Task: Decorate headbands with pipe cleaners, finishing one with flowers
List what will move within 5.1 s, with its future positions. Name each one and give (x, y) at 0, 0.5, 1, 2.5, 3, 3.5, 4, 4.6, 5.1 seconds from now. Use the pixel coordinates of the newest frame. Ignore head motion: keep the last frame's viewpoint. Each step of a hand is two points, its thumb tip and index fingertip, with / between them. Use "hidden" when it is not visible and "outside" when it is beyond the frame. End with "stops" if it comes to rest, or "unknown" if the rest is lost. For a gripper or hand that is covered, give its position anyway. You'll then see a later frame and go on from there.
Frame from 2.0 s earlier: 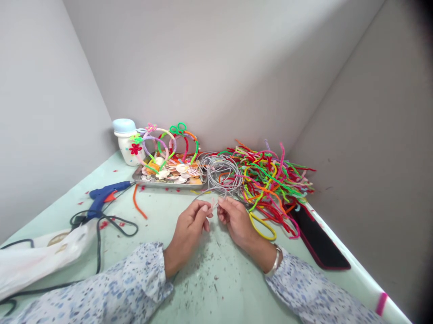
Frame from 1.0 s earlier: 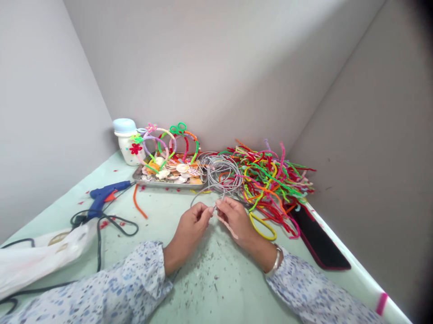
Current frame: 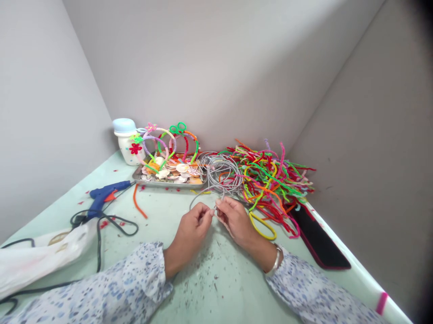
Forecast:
thin silver metal headband: (205, 190) (205, 190) (204, 190) (210, 191) stops
pale pink pipe cleaner: (218, 215) (218, 219) (220, 223) (215, 203) stops
right hand: (217, 200)/(223, 213) (217, 200)/(223, 213) (217, 200)/(222, 214) (212, 209)/(211, 211) (214, 207)/(211, 210) (215, 206)/(215, 209) (212, 210)/(212, 215) (214, 206)/(214, 213) (216, 207)/(215, 211)

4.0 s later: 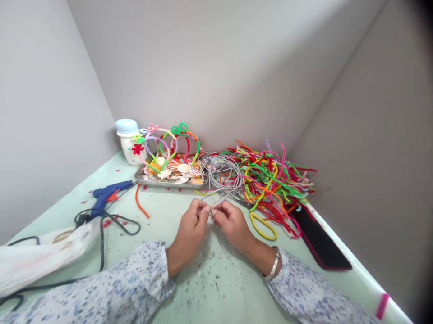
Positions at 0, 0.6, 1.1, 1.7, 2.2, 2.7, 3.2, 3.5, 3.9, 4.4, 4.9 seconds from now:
thin silver metal headband: (214, 193) (214, 193) (214, 193) (213, 192) (210, 192) (205, 193) stops
pale pink pipe cleaner: (217, 204) (218, 204) (216, 205) (211, 199) (210, 199) (210, 200) (208, 200) (208, 200) (208, 199) (210, 200) (211, 202)
right hand: (214, 210)/(213, 215) (215, 206)/(216, 213) (217, 207)/(217, 212) (218, 204)/(216, 211) (218, 203)/(216, 211) (217, 202)/(215, 212) (219, 199)/(217, 207) (218, 200)/(217, 211) (222, 197)/(220, 205) stops

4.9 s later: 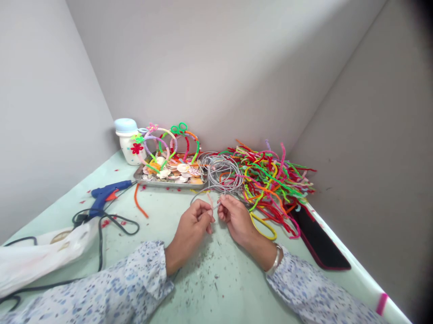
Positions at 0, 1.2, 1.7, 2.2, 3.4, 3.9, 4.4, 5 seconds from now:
pale pink pipe cleaner: (210, 202) (222, 217) (222, 218) (219, 222) (215, 203) stops
right hand: (222, 196)/(221, 205) (221, 198)/(219, 206) (220, 197)/(219, 206) (219, 197)/(218, 206) (211, 210)/(212, 211) (212, 208)/(210, 211) (213, 207)/(213, 211) (213, 208)/(215, 210)

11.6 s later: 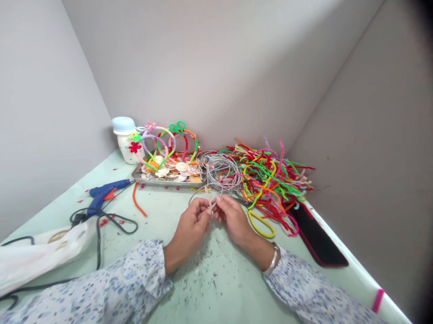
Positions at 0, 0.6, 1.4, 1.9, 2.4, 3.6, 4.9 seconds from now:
pale pink pipe cleaner: (211, 204) (212, 206) (211, 208) (217, 214) (217, 216) (216, 210) (213, 201)
left hand: (213, 209)/(214, 209) (212, 211)/(213, 213) (208, 205)/(209, 217) (212, 206)/(209, 218) (211, 207)/(210, 219) (208, 206)/(210, 215) (206, 205)/(206, 214)
right hand: (217, 198)/(215, 208) (217, 197)/(216, 209) (215, 200)/(216, 212) (215, 200)/(217, 212) (215, 200)/(219, 213) (217, 200)/(217, 208) (212, 206)/(209, 210)

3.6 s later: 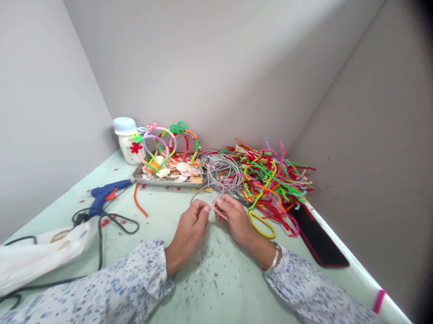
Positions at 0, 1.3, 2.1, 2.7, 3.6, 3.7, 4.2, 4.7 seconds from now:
thin silver metal headband: (206, 188) (208, 188) (214, 192) (212, 189) (206, 188) stops
pale pink pipe cleaner: (216, 211) (214, 201) (216, 200) (214, 203) stops

